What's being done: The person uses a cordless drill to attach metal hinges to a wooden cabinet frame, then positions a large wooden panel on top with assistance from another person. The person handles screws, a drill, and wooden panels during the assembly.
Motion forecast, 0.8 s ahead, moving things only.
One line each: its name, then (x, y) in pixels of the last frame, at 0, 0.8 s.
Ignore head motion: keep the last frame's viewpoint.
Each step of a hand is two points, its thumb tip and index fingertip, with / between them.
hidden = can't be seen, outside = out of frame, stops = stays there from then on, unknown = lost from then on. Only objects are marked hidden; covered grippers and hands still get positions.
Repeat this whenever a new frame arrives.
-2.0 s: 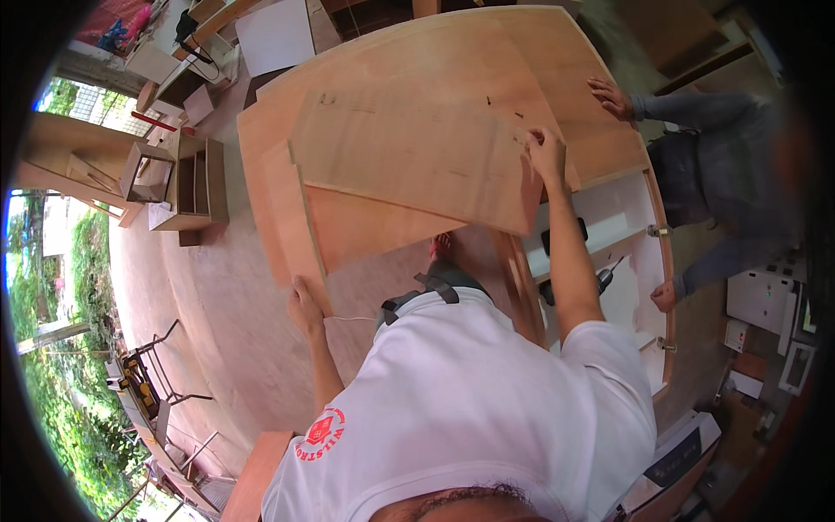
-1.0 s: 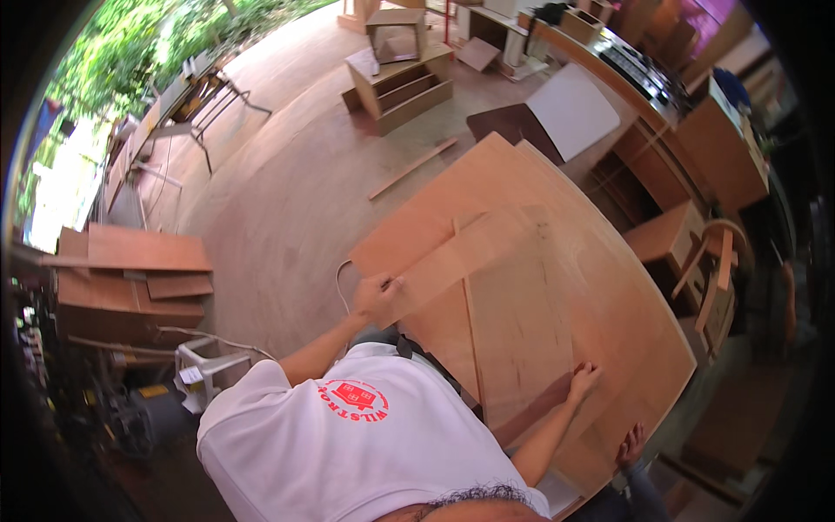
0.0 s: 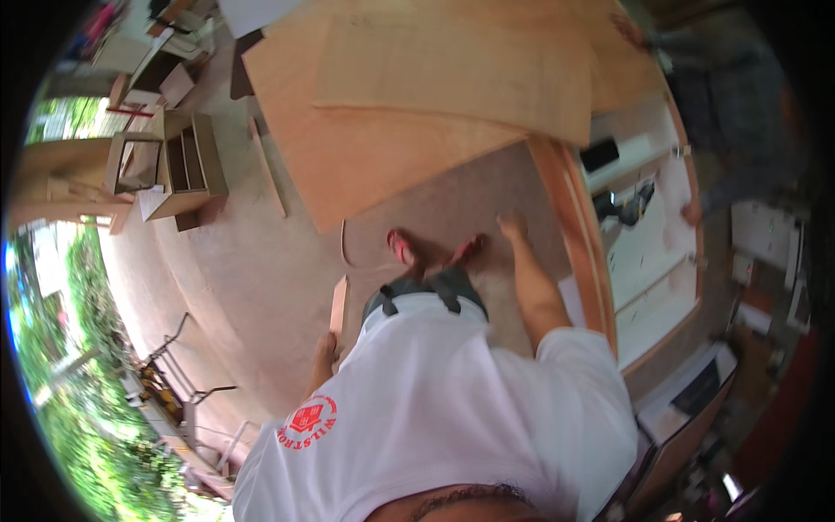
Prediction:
narrow plywood strip: (338, 311) (442, 232)
left hand: (337, 347)/(334, 338) (436, 241)/(425, 241)
right hand: (499, 218)/(511, 213) (550, 317)/(546, 317)

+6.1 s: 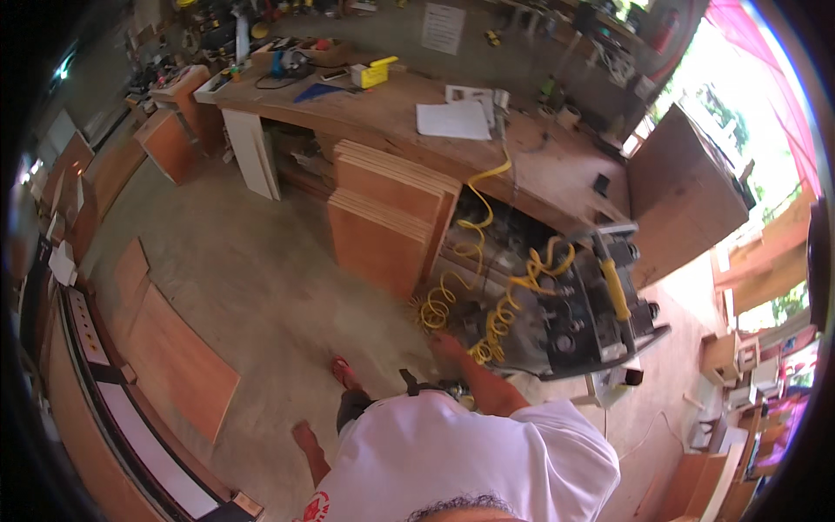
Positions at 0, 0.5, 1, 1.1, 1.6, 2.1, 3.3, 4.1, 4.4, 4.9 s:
left hand: (301, 421)/(300, 425) (243, 340)/(245, 343) (285, 309)/(285, 314) (286, 304)/(286, 308) (377, 290)/(376, 287) (456, 427)/(454, 422) (680, 360)/(676, 356) (699, 126)/(697, 122) (679, 122)/(681, 119) (683, 122)/(682, 120)
right hand: (429, 345)/(432, 343) (410, 327)/(411, 330) (440, 311)/(442, 314) (433, 368)/(431, 371) (349, 458)/(346, 457) outside (572, 495)/(565, 495) (589, 467)/(581, 468) (588, 465)/(581, 466) (610, 460)/(605, 463)

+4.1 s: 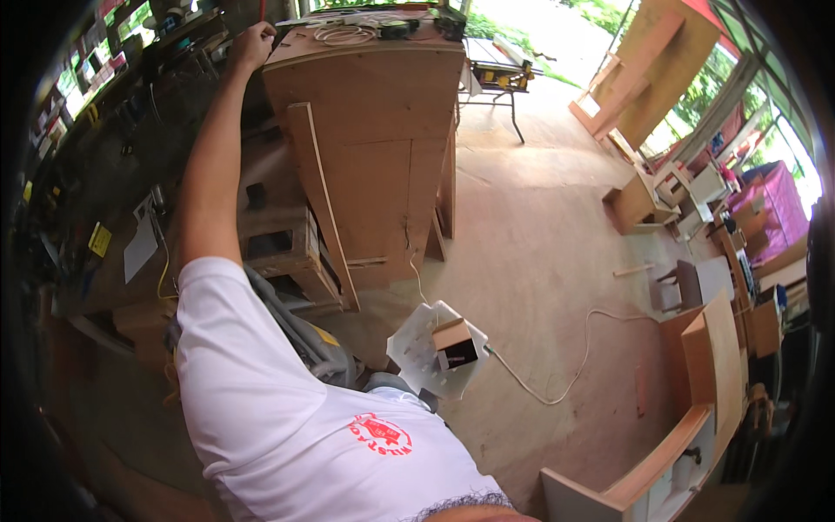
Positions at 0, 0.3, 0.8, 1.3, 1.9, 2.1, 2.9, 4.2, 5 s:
small metal driver bit: hidden hidden hidden hidden (494, 289) (549, 386) (619, 456) (699, 419) (698, 443)
left hand: (271, 34)/(270, 30) (280, 45)/(283, 40) (299, 35)/(300, 33) (297, 25)/(293, 26) (492, 296)/(499, 295) (545, 378)/(541, 375) (617, 456)/(613, 454) (698, 420)/(696, 421) (696, 448)/(694, 448)
right hand: (473, 465)/(469, 468) (476, 461)/(471, 462) (485, 458)/(485, 459) (467, 458)/(465, 459) (509, 370)/(508, 364) (544, 391)/(536, 381) (619, 457)/(613, 456) (681, 475)/(679, 474) (658, 494)/(654, 497)

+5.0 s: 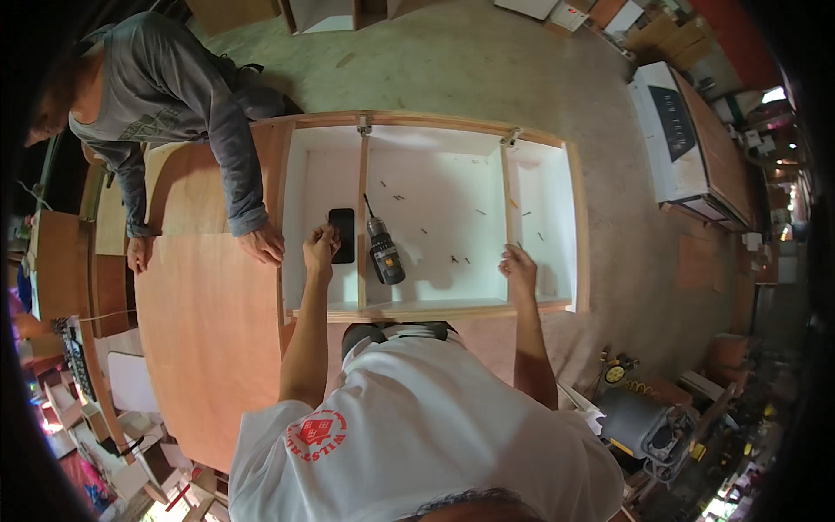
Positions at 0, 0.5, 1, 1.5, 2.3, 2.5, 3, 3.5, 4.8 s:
large plywood panel: (209, 320) (209, 320) (209, 320) (209, 320) (240, 204) (247, 206) (198, 203) (157, 199) (145, 210)
left hand: (332, 230)/(334, 230) (313, 253)/(311, 252) (334, 295)/(330, 292) (228, 390)/(230, 392) (155, 257)/(137, 258) (148, 252)/(131, 251) (146, 305)/(156, 289) (144, 333)/(146, 318) (185, 387)/(182, 384)
right hand: (507, 252)/(505, 247) (477, 244)/(476, 241) (456, 247)/(458, 242) (458, 179)/(462, 179) (290, 248)/(304, 240) (296, 244)/(305, 244) (315, 203)/(319, 206) (325, 164)/(328, 167) outside

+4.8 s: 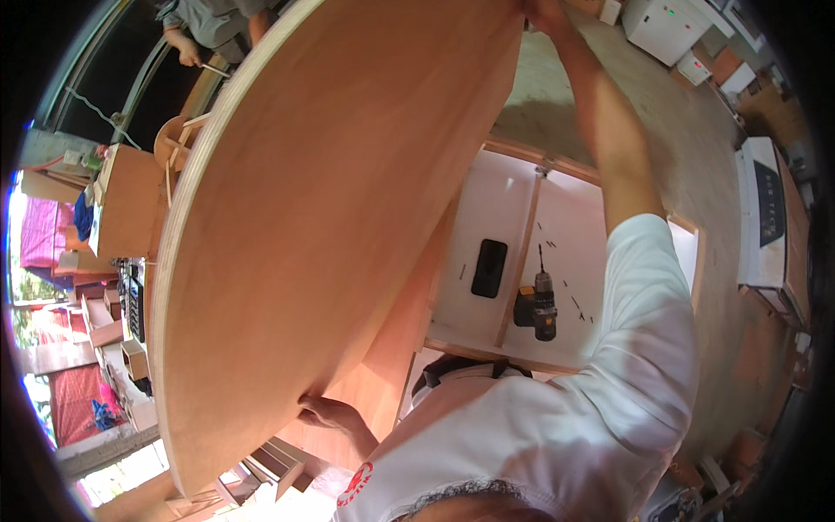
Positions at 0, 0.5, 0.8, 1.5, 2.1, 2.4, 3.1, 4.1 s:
large plywood panel: (320, 215) (473, 93) (585, 55) (667, 114) (655, 112) (656, 120) (630, 118) (595, 118)
left hand: (297, 399)/(287, 388) (229, 296)/(236, 288) (288, 118)/(290, 119) (452, 38)/(446, 33) (458, 58)/(452, 55) (456, 59)/(447, 49) (446, 73)/(436, 75) (474, 77)/(465, 72)
right hand: outside (753, 61)/(739, 38) unknown

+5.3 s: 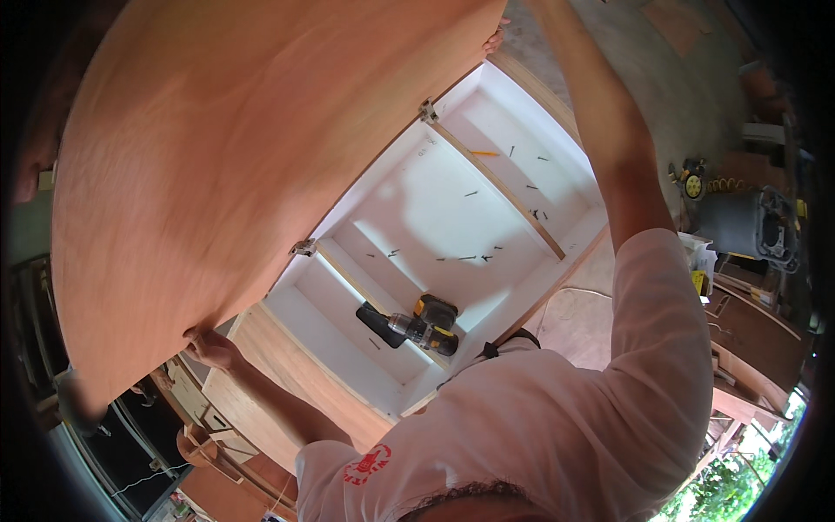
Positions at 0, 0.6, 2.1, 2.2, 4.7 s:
large plywood panel: (248, 150) (243, 172) (280, 158) (280, 158) (334, 65)
left hand: (185, 331)/(177, 320) (190, 333)/(186, 326) (236, 309)/(236, 300) (236, 306)/(236, 297) outside/(170, 511)
right hand: outside outside outside outside (748, 59)/(718, 32)

